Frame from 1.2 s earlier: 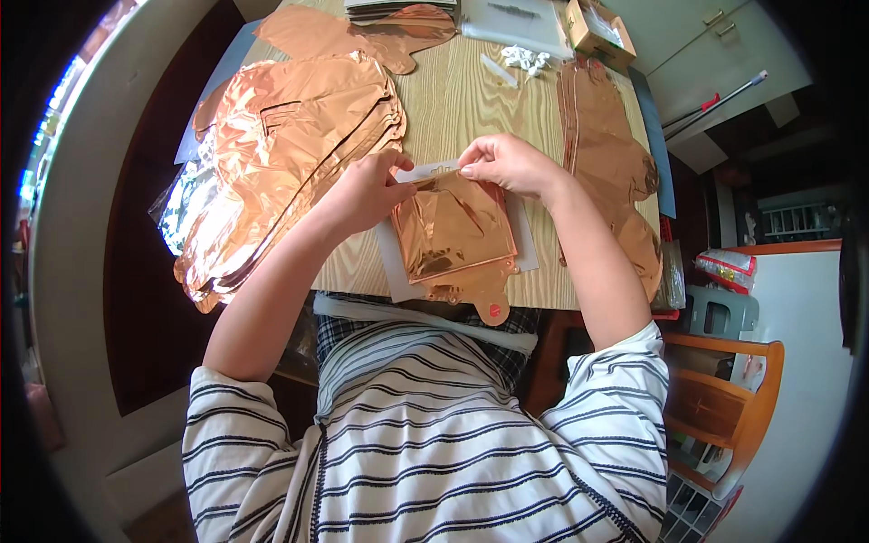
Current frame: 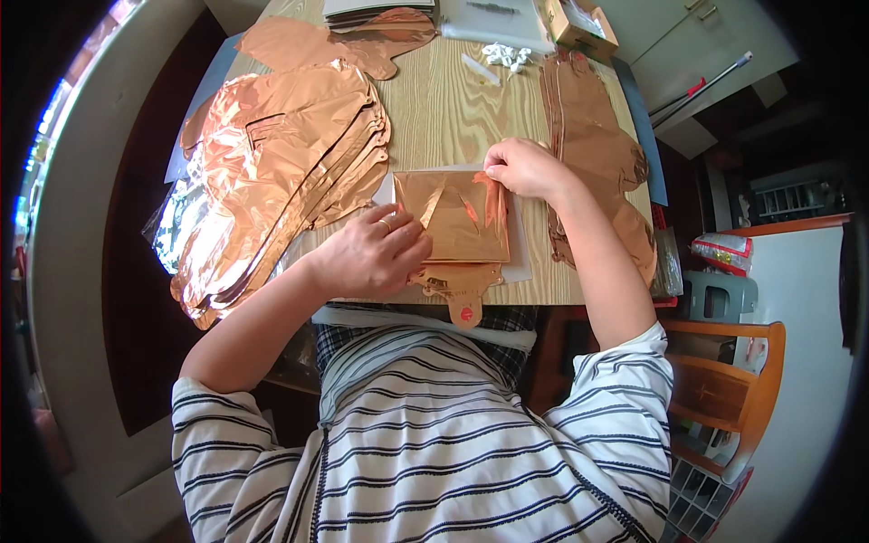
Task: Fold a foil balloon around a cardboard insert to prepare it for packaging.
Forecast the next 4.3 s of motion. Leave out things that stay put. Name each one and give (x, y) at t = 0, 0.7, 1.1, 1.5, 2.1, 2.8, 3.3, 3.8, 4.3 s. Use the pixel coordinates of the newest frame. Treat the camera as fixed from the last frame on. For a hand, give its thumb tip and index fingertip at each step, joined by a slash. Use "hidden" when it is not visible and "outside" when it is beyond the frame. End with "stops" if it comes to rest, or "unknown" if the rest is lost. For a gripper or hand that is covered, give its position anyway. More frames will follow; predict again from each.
folded rose-gold foil balloon: (454, 227) (456, 247) (458, 248) (458, 246) (453, 252) (455, 234) (464, 229) (448, 233) (454, 238)
small white ribbon bundle: hidden hidden (511, 69) (518, 86) (483, 320) hidden hidden hidden hidden
left hand: (413, 263)/(426, 244) (413, 258)/(428, 237) (413, 258)/(425, 238) (410, 260)/(426, 238) (402, 227)/(425, 209) (408, 215)/(426, 197) (417, 244)/(432, 225) (405, 294)/(424, 213) (441, 275)/(448, 195)
right hand: (490, 171)/(490, 174) (499, 191)/(498, 198) (508, 85)/(508, 90) (518, 88)/(524, 87) (500, 318)/(500, 310) (488, 252)/(494, 238) (523, 237)/(530, 203) (470, 229)/(484, 181) (467, 237)/(482, 186)

